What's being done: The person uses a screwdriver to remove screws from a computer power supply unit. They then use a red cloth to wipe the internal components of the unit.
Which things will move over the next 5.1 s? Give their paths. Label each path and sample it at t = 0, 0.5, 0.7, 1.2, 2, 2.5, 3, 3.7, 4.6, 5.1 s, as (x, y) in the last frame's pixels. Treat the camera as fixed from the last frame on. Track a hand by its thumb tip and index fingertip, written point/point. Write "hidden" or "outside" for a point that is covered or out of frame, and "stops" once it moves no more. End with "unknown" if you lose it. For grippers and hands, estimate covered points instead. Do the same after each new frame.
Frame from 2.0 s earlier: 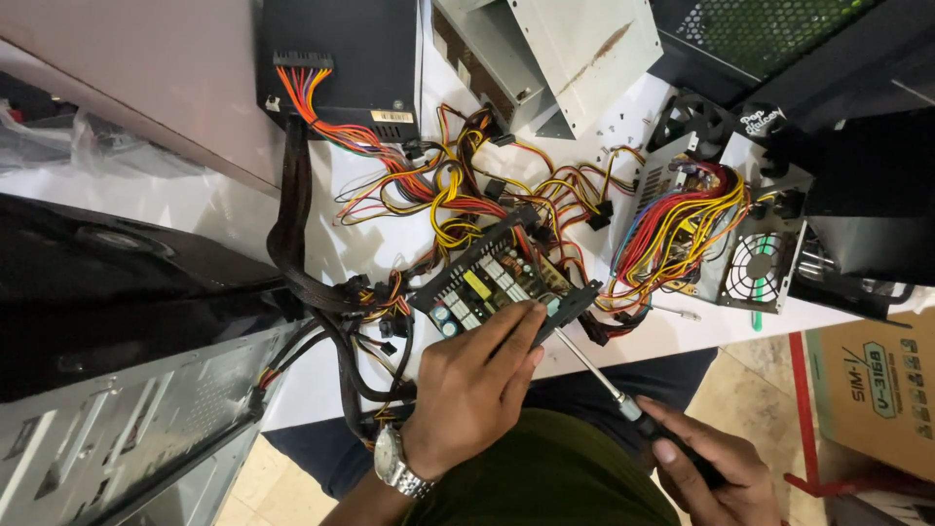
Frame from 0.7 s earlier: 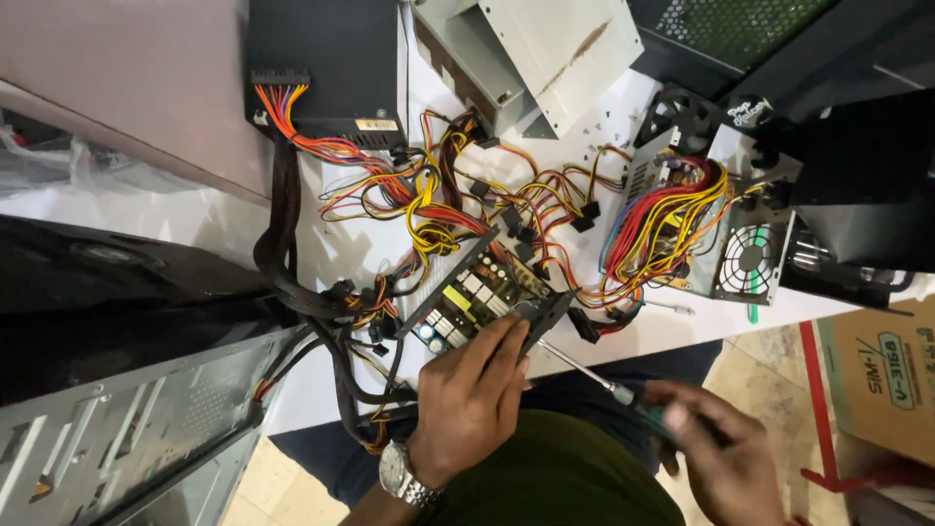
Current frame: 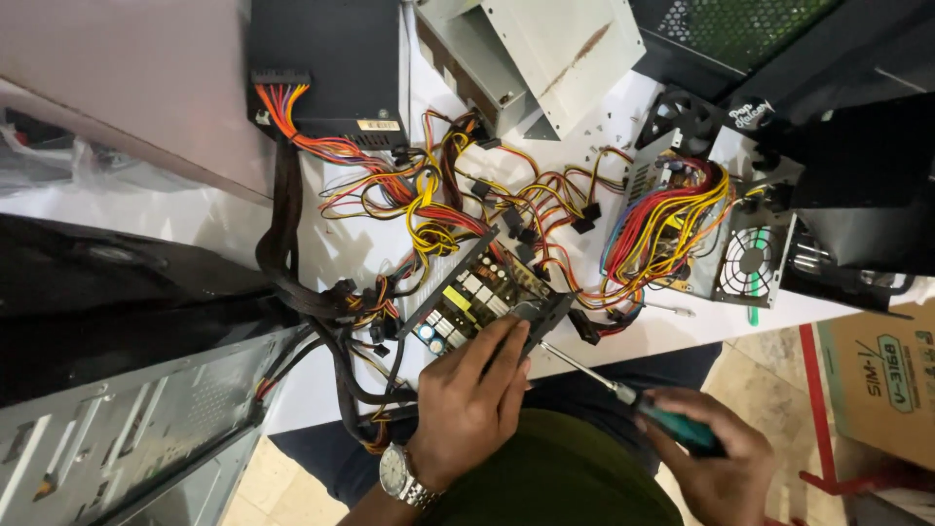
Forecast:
green-handled screwdriver: (636, 400) (630, 405) (627, 408) (629, 410) (643, 409) (660, 403) (625, 406) (616, 407) (587, 428) (592, 421)
open black power supply unit: (481, 304) (480, 306) (480, 306) (479, 304) (505, 331) (505, 331) (480, 312) (487, 284) (493, 277) (498, 272)
red-bladed cooling fan: hidden hidden hidden hidden (494, 353) (494, 353) (499, 347) (485, 316) (494, 308) (504, 303)
left hand: (529, 362)/(527, 328) (527, 364)/(525, 330) (526, 367)/(526, 331) (542, 362)/(545, 350) (586, 193)/(581, 208) (611, 198)/(588, 206) (503, 383)/(489, 349) (496, 330)/(476, 338) (500, 319)/(486, 327) (512, 319)/(499, 324)
right hand: (635, 422)/(654, 408) (668, 412)/(642, 405) (657, 431)/(641, 403) (642, 433)/(644, 413) (657, 437)/(666, 417) (674, 433)/(681, 407) (642, 435)/(627, 395) (629, 438)/(620, 395) (603, 455)/(589, 414) (619, 438)/(590, 407)

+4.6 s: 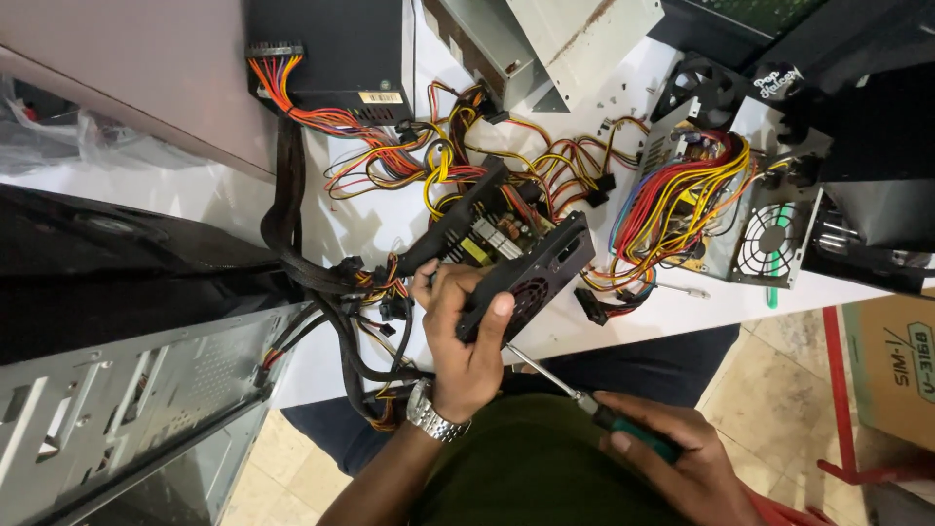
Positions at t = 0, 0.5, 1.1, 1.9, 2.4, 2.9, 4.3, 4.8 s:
green-handled screwdriver: (596, 411) (606, 402) (613, 389) (635, 368) (629, 376) (629, 366) (725, 386) (706, 333)
open black power supply unit: (500, 254) (506, 249) (509, 246) (515, 238) (512, 243) (515, 241) (586, 261) (586, 261)
red-bladed cooling fan: (501, 286) (511, 282) (518, 285) (515, 282) (516, 289) (517, 289) hidden (516, 310)
left hand: (506, 297)/(492, 305) (518, 297)/(505, 302) (536, 305)/(520, 298) (529, 298)/(518, 292) (535, 307)/(517, 303) (530, 314)/(511, 312) (588, 381)/(604, 378) (632, 138)/(611, 168)
right hand: (612, 437)/(598, 396) (630, 421)/(600, 390) (629, 402)/(584, 407) (617, 411)/(628, 385) (643, 404)/(630, 389) (622, 409)/(628, 387) (680, 405)/(689, 379) (671, 361)/(681, 343)

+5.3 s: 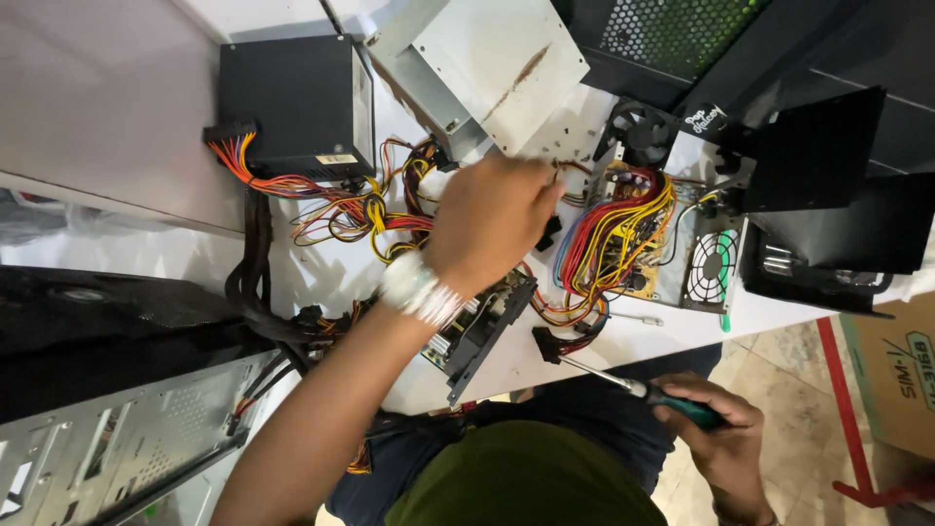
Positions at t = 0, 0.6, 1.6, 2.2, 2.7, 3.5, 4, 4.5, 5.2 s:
green-handled screwdriver: (644, 392) (551, 358) (528, 385) stops
open black power supply unit: (475, 324) (426, 318) (434, 328) (424, 328) (417, 344) (402, 351) (402, 351) (402, 351) (413, 344)
red-bladed cooling fan: (467, 351) (452, 367) (403, 362) (383, 372) (411, 367) (412, 363) (404, 359) (454, 399) (456, 357)
left hand: (565, 184)/(536, 211) (449, 391)/(436, 361) (368, 343)/(371, 355) (396, 393)/(369, 372) (369, 345)/(391, 328) (350, 344)/(397, 315) (344, 332)/(401, 302) (472, 413)/(452, 341) (486, 398)/(443, 297)
right hand: (655, 412)/(664, 390) (594, 364)/(594, 360) (539, 383)/(549, 368) (492, 382)/(488, 358) (499, 385)/(491, 367) (749, 298)/(741, 290) (739, 319)/(731, 319) (526, 317)/(517, 298) (495, 315)/(484, 305)

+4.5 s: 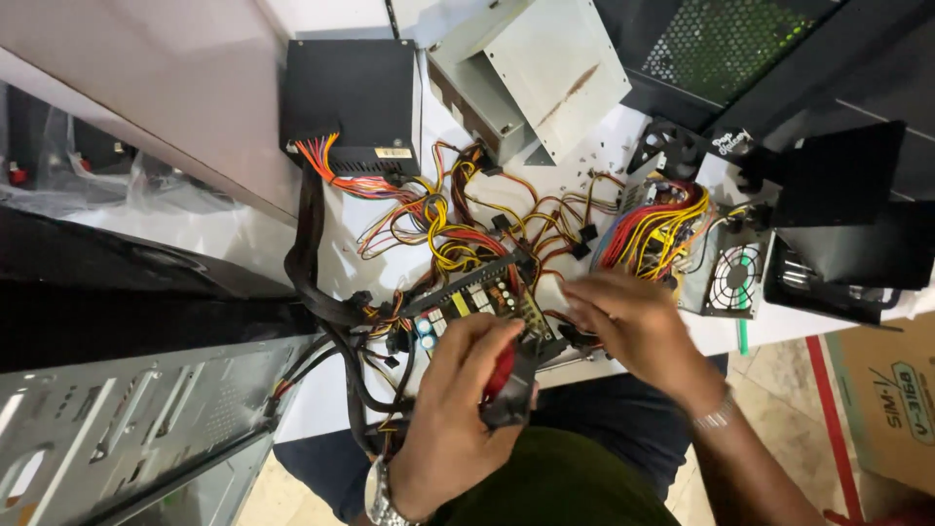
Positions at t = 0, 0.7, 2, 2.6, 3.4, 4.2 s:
red-bladed cooling fan: (508, 380) (496, 345) (498, 333) (500, 335) stops
left hand: (530, 391)/(521, 318) (526, 388)/(499, 284) (530, 374)/(492, 272) (533, 374)/(494, 272) (532, 369)/(497, 270) (536, 380)/(498, 268)
right hand: (568, 310)/(563, 291) (534, 309)/(525, 299) (539, 304)/(534, 296) (547, 305)/(534, 297) (540, 305)/(533, 294) (552, 304)/(541, 293)

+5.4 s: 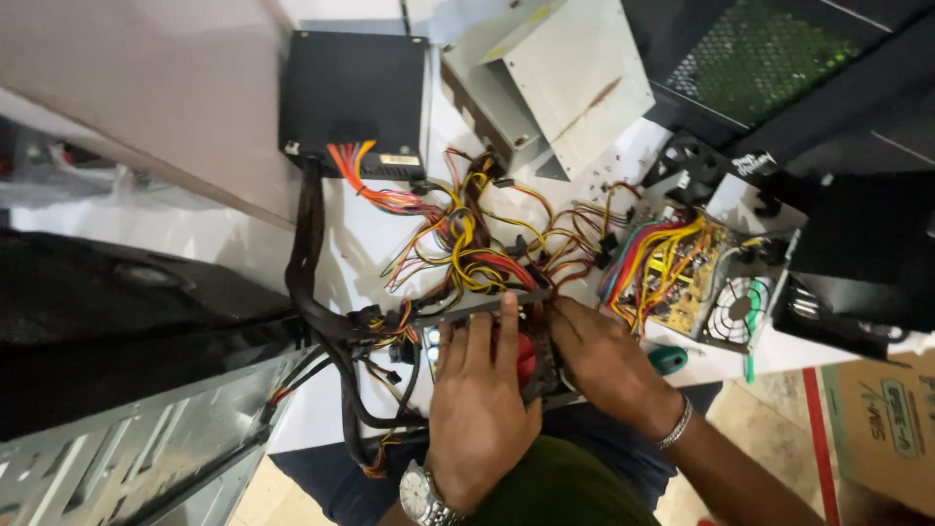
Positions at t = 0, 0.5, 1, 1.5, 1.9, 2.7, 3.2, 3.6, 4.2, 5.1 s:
red-bladed cooling fan: (516, 359) (520, 362) (523, 362) (524, 363) (521, 360) (521, 360) (519, 359) (507, 370) (491, 362) (483, 385)
green and white toothbrush: (751, 348) (751, 348) (751, 348) (751, 348) (751, 348) (751, 348) (751, 348) (751, 348) (783, 358) (554, 358)
left hand: (541, 400)/(511, 295) (545, 407)/(517, 295) (545, 405)/(515, 294) (544, 406)/(518, 298) (542, 405)/(519, 297) (541, 399)/(518, 294) (534, 399)/(518, 298) (545, 379)/(527, 311) (463, 341)/(500, 300) (438, 357)/(487, 320)
right hand: (559, 337)/(544, 311) (570, 338)/(557, 311) (563, 335)/(541, 315) (582, 345)/(563, 331) (553, 333)/(550, 323) (563, 333)/(561, 330) (570, 332)/(555, 321) (785, 364)/(785, 351) (792, 397)/(798, 376) (601, 383)/(568, 360)

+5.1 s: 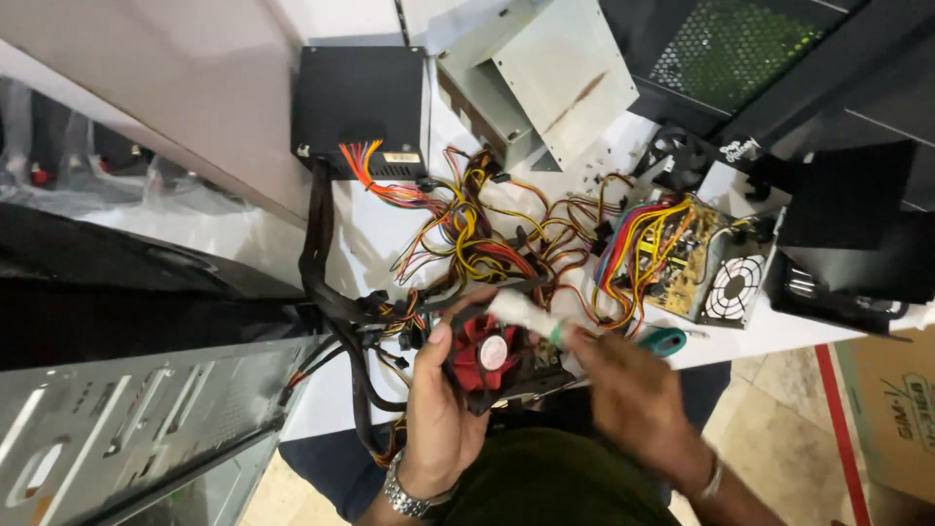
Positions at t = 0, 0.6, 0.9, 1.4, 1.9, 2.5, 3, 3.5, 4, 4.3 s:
red-bladed cooling fan: (486, 352) (479, 353) (482, 349) (467, 344) (478, 349) (475, 357) (482, 361) (481, 353) (489, 353) (488, 347)
green and white toothbrush: (557, 335) (543, 370) (509, 389) (547, 383) (553, 399) (559, 357) (569, 351) (554, 394) (546, 410) (562, 377)
left hand: (444, 324)/(490, 293) (435, 331)/(479, 293) (435, 336)/(478, 296) (415, 318)/(469, 284) (421, 324)/(483, 290) (433, 329)/(493, 307) (471, 329)/(508, 308) (461, 320)/(498, 300) (463, 350)/(496, 304) (488, 356)/(504, 304)
right hand: (602, 357)/(568, 332) (580, 402)/(548, 356) (553, 411)/(521, 386) (596, 402)/(565, 380) (604, 408)/(563, 390) (602, 375)/(568, 351) (631, 375)/(581, 350) (602, 413)/(568, 389) (571, 433)/(549, 399) (618, 395)/(573, 372)

